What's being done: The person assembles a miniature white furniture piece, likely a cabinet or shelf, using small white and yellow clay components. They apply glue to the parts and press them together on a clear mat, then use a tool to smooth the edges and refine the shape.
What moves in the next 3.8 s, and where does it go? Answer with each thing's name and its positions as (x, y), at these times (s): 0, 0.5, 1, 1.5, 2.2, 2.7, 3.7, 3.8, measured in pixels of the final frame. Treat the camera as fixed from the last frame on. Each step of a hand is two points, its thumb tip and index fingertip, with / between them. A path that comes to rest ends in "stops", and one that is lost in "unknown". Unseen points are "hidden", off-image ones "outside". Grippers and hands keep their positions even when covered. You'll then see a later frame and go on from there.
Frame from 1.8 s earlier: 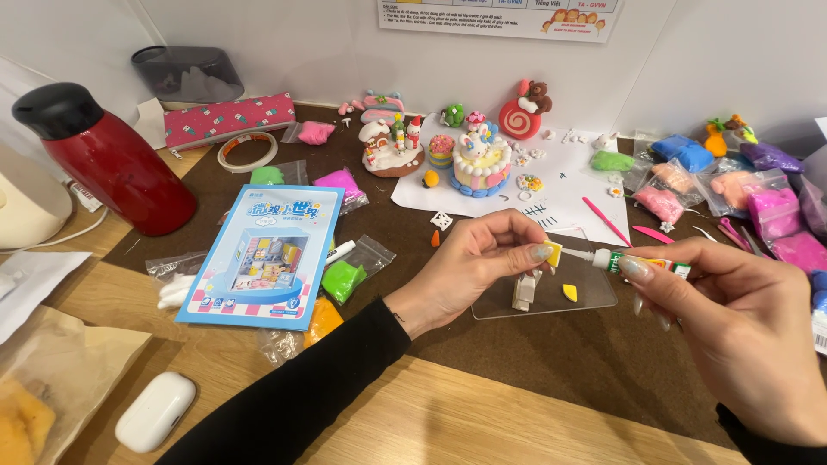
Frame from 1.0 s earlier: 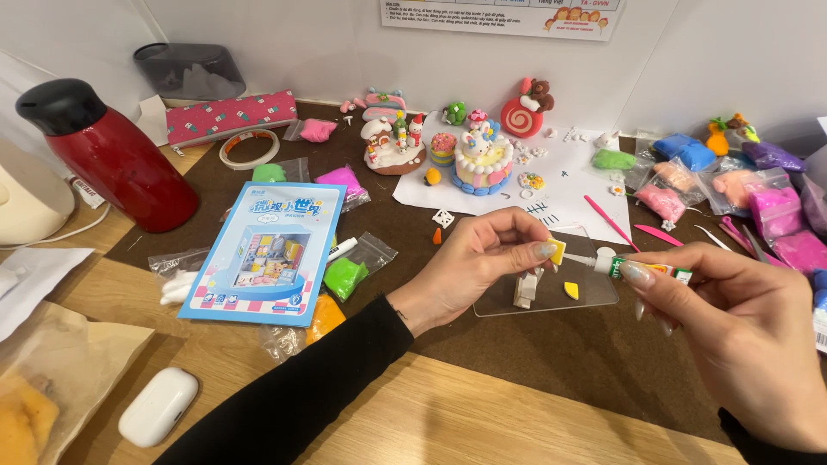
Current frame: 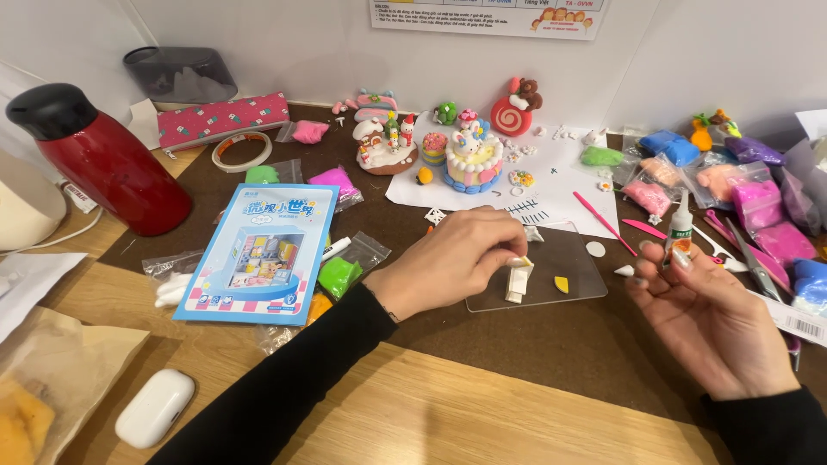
small glue tube: (680, 229) (692, 233) (697, 238) (629, 249) (605, 276) (609, 276) hidden hidden
miniature white cabinet: (518, 282) (518, 282) (518, 282) (527, 288) (525, 288) (524, 289) (540, 280) (542, 280)
metal tweezers: hidden hidden hidden hidden (706, 346) (706, 346) (609, 277) (608, 278)
left hand: (510, 250)/(510, 260) (503, 255)/(516, 270) (501, 254)/(515, 271) (499, 256)/(510, 265) (493, 259)/(504, 272) (499, 256)/(509, 271) (509, 262)/(527, 274) (510, 260)/(526, 275)
right hand: (677, 268)/(681, 257) (670, 258)/(679, 280) (670, 257)/(684, 280) (626, 262)/(627, 267) (617, 276)/(634, 291) (667, 316)/(728, 332) (619, 288)/(607, 274) (616, 285)/(609, 273)

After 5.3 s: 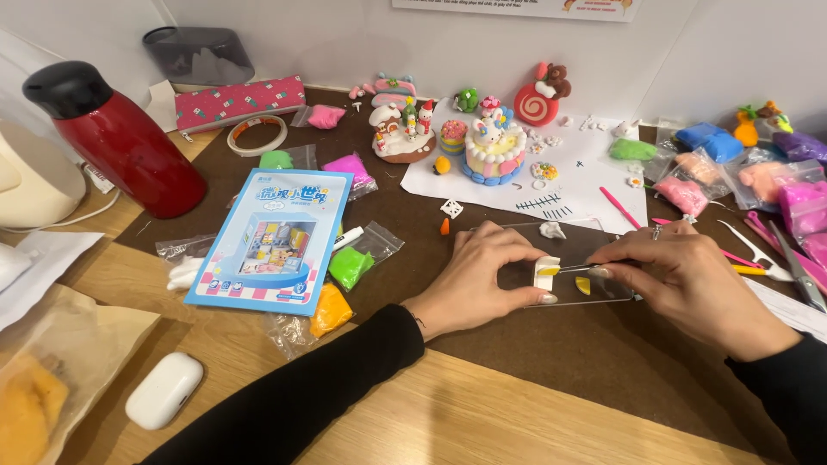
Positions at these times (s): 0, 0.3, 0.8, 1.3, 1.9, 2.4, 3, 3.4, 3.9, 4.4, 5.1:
left hand: (551, 300)/(550, 261) (553, 301)/(552, 266) (551, 300)/(550, 266) (552, 299)/(552, 260) (549, 300)/(551, 259) (550, 299)/(552, 261) (550, 302)/(550, 253) (537, 264)/(534, 258) (539, 269)/(536, 273) (538, 267)/(534, 273) (552, 300)/(542, 266)

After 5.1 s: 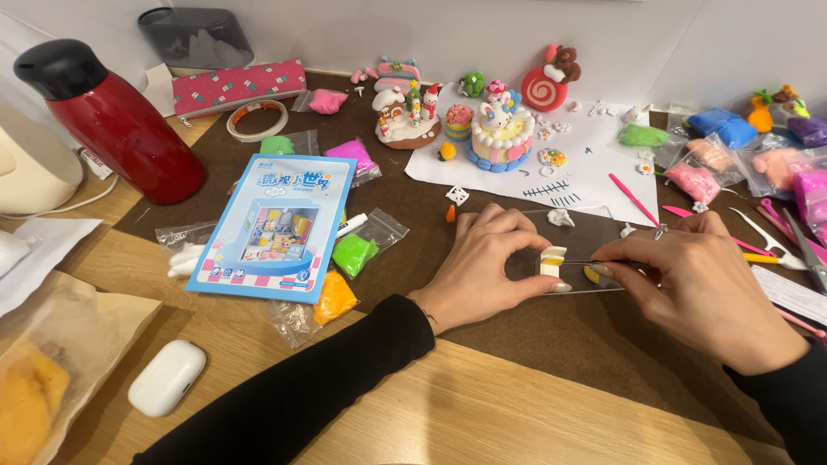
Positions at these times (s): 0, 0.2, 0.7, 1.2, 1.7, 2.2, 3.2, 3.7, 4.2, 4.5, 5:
metal tweezers: (610, 262) (611, 263) (608, 257) (609, 257) (607, 259) (651, 252) (690, 234) stops
left hand: (561, 288)/(551, 254) (568, 291)/(553, 253) (549, 254)/(546, 257) (547, 254)/(541, 261) (544, 254)/(542, 263) (543, 253)/(540, 263) (545, 255)/(540, 265) stops
right hand: (608, 269)/(600, 262) (609, 269)/(600, 262) (601, 265)/(596, 258) (600, 265)/(595, 258) (601, 269)/(597, 262) (651, 259)/(641, 245) (684, 239)/(685, 231) (683, 238)/(684, 232) (687, 238)/(686, 231) (692, 236)/(689, 228) (696, 238)/(694, 229)

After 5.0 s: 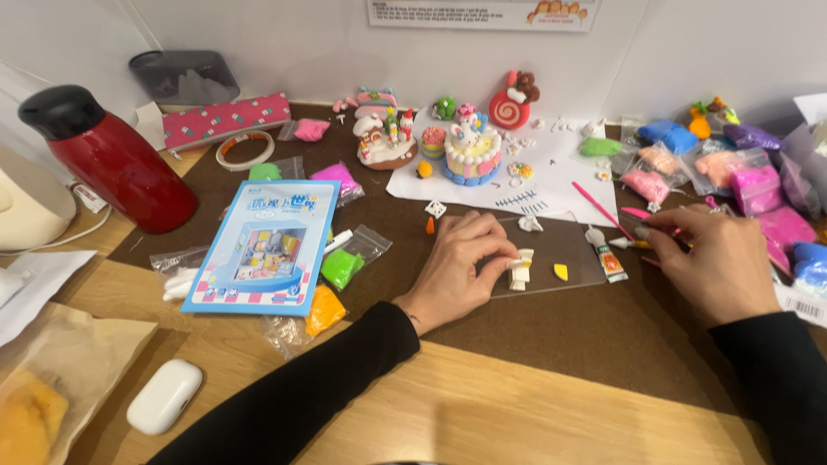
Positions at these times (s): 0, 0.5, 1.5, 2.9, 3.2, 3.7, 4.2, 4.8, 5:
metal tweezers: (649, 230) (657, 230) (665, 228) (663, 225) (663, 226) (663, 222) (670, 219) stops
left hand: (518, 256)/(511, 265) (514, 257)/(513, 263) (515, 254)/(513, 265) (534, 301)/(521, 248) (527, 286)/(520, 252) (621, 354)/(693, 390) (591, 393)/(614, 439) (604, 371)/(717, 398) (616, 360)/(715, 394)

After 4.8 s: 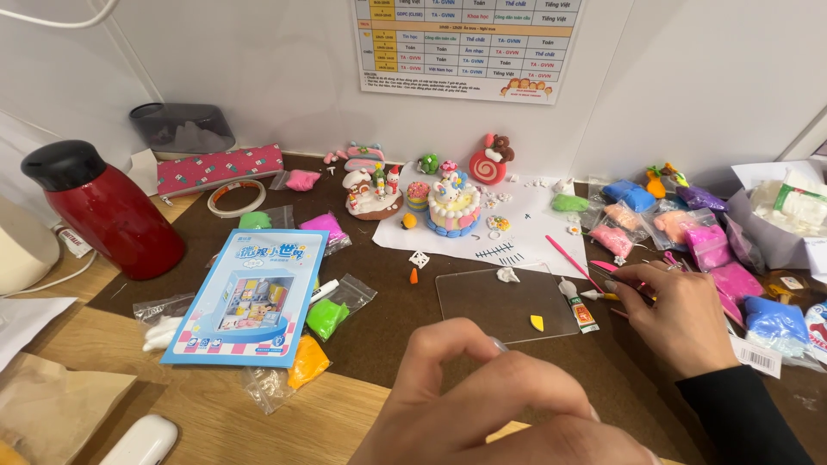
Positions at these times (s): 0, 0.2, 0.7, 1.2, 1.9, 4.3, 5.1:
small yellow shelf piece: hidden hidden (613, 405) (622, 418) (626, 425) hidden hidden
miniature white cabinet: hidden hidden (595, 405) (611, 417) (613, 423) (630, 461) outside
metal tweezers: (628, 282) (627, 282) (619, 320) stops
left hand: (549, 441)/(644, 464) (558, 431)/(641, 460) (589, 412)/(569, 372) (602, 427)/(573, 383) (609, 428)/(567, 393) outside/(608, 434) outside/(609, 455)
right hand: (619, 287)/(617, 279) (618, 290)/(616, 282) (719, 365)/(712, 336) (648, 444)/(636, 410) (663, 452)/(647, 413) (710, 452)/(793, 442) outside/(739, 439)

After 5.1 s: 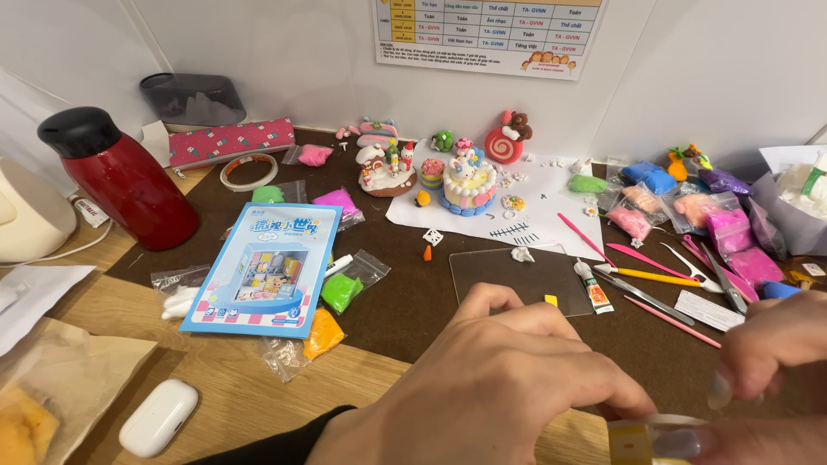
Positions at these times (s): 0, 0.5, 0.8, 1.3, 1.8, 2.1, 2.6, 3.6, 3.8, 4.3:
small yellow shelf piece: hidden hidden (682, 457) (682, 460) (690, 463) (690, 464) hidden hidden (502, 265) (477, 268)
miniature white cabinet: (649, 442) (660, 448) (668, 449) (669, 452) (672, 453) (674, 455) (678, 437) (620, 371) (501, 270) (477, 274)
left hand: outside/(634, 427) outside/(650, 434) outside/(636, 448) outside/(634, 450) outside/(639, 443) outside/(638, 446) outside/(647, 425) (606, 424)/(609, 351) (510, 292)/(502, 263) (483, 294)/(472, 259)
right hand: (693, 446)/(757, 419) (744, 443)/(725, 388) (778, 443)/(655, 429) (762, 448)/(655, 442) (759, 457)/(662, 449) (761, 461)/(659, 442) outside/(771, 270) (720, 269)/(696, 260) (683, 265)/(679, 260) (550, 322)/(546, 296)

